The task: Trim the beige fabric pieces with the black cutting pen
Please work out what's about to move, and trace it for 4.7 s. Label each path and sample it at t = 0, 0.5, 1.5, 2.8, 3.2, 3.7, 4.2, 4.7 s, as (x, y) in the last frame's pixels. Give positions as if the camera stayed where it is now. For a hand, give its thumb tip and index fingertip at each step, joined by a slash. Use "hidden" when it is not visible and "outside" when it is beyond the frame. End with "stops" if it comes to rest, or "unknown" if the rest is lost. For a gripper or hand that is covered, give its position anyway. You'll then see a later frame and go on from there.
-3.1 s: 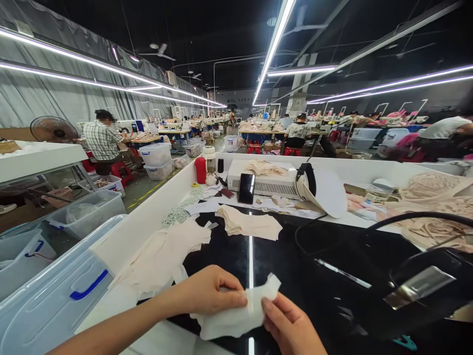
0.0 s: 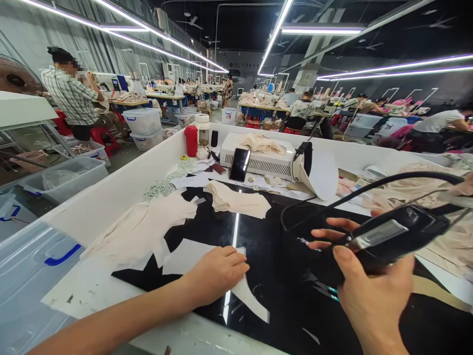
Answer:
black cutting pen: (377, 240) (317, 222) (309, 221) (315, 219) (310, 220) (309, 220) (304, 221) (300, 222)
left hand: (243, 272)/(246, 271) (253, 284)/(252, 277) (252, 281)/(253, 275) (249, 286)/(250, 272) stops
right hand: (327, 238)/(374, 213) (285, 219)/(307, 202) (279, 221)/(291, 204) (285, 219)/(296, 206) (278, 222)/(289, 209) (276, 220)/(288, 209) (272, 221)/(284, 209) (269, 219)/(280, 210)

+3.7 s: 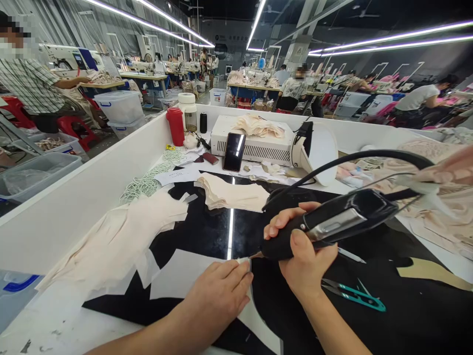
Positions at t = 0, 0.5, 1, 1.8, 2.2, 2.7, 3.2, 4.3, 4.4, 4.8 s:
beige fabric piece: (195, 273) (195, 272) (195, 273) (197, 262) (195, 261) (197, 263) (197, 261) (200, 263) stops
black cutting pen: (331, 224) (324, 225) (317, 225) (412, 292) (397, 282) (393, 280) (399, 290) (376, 272) (370, 269) (363, 267)
left hand: (254, 292)/(253, 275) (250, 292)/(252, 275) (250, 290)/(252, 275) (259, 312)/(262, 294) (253, 309)/(256, 295) (256, 313)/(259, 297) (255, 309)/(258, 295) (253, 303)/(252, 297) stops
right hand: (288, 226)/(300, 209) (282, 227)/(295, 209) (277, 224)/(290, 211) (347, 285)/(357, 252) (332, 275)/(344, 248) (327, 270)/(341, 249) (328, 280)/(341, 255) (320, 266)/(334, 243) (315, 263)/(329, 241) (310, 258)/(326, 239)

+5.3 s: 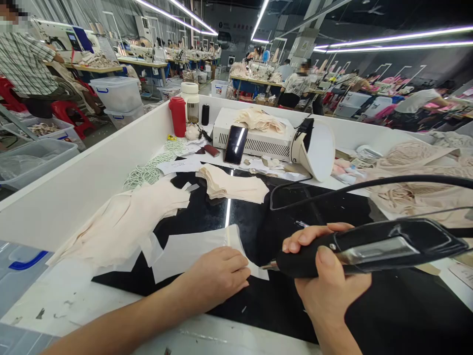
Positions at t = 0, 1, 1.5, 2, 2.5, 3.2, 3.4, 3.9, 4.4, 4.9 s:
beige fabric piece: (201, 247) (201, 247) (239, 244) (226, 262) (215, 268) (211, 268) stops
black cutting pen: (366, 249) (381, 264) (370, 235) (337, 212) (310, 207) (292, 207) (288, 207) (302, 209) (303, 210) (305, 217)
left hand: (249, 282)/(248, 278) (248, 280)/(247, 278) (234, 251)/(235, 253) (227, 250)/(227, 257) (239, 263)/(246, 245) (231, 261)/(251, 241) (232, 260)/(253, 240) (233, 263)/(239, 248) (233, 264)/(242, 248) (231, 263)/(250, 242)
right hand: (315, 241)/(331, 229) (321, 255)/(334, 237) (324, 227)/(340, 216) (300, 210)/(316, 203) (282, 209)/(293, 205) (265, 212)/(279, 212) (262, 214)/(279, 213) (277, 211)/(286, 207) (275, 213)/(286, 205) (271, 221)/(283, 213)

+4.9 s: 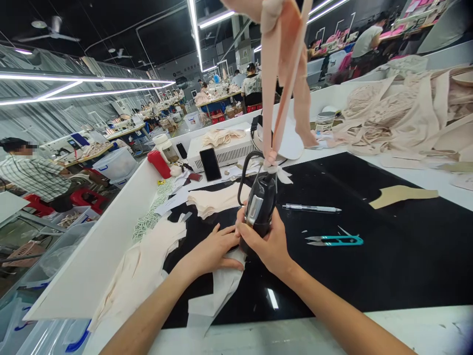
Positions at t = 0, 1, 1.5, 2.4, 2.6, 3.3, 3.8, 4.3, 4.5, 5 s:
beige fabric piece: (222, 286) (231, 261) (221, 276) (224, 285) (226, 284) (225, 286) stops
black cutting pen: (260, 207) (263, 206) (259, 213) (278, 223) (275, 217) (241, 199) (244, 198) (246, 201) (244, 203) (252, 208)
left hand: (243, 272)/(252, 245) (226, 276)/(236, 278) (220, 253)/(230, 250) (226, 260)/(234, 255) (226, 260)/(235, 256) (226, 261)/(235, 256) (226, 261)/(234, 256) (226, 263)/(235, 256) (226, 263)/(235, 258) (226, 265)/(236, 260)
right hand: (235, 222)/(245, 211) (239, 220)/(252, 215) (235, 229)/(244, 213) (252, 236)/(259, 218) (250, 230)/(257, 212) (220, 208)/(232, 196) (223, 210)/(234, 198) (224, 212)/(234, 200) (225, 212)/(235, 201) (229, 217)/(240, 205)

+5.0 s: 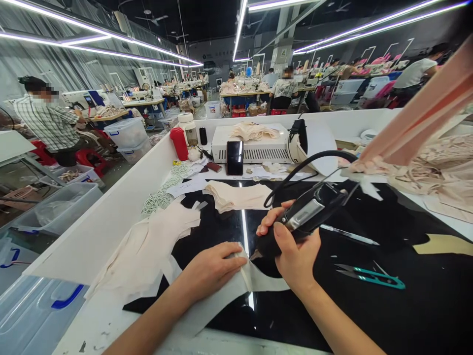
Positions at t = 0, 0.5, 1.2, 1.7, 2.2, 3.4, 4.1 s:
beige fabric piece: (233, 289) (234, 290) (236, 292) (238, 290) (230, 262) (220, 263) (230, 283)
black cutting pen: (303, 217) (320, 220) (305, 224) (316, 230) (348, 243) (321, 234) (361, 219)
left hand: (239, 266)/(248, 263) (247, 271)/(253, 264) (250, 279)/(254, 275) (247, 280)/(255, 276) (260, 293)/(264, 287) (256, 289)/(264, 284) (237, 252)/(234, 253)
right hand: (272, 220)/(284, 209) (283, 223)/(295, 211) (272, 226)/(288, 216) (279, 230)/(294, 220) (306, 245)/(320, 229) (284, 234)/(300, 223) (327, 275)/(326, 243)

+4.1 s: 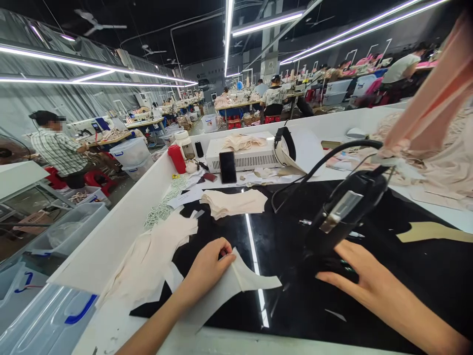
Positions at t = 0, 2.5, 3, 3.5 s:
beige fabric piece: (228, 285) (259, 329) (257, 336) (254, 336)
left hand: (233, 256)/(230, 257) (277, 306)/(266, 306) (276, 306)/(265, 308) (273, 309)/(265, 313)

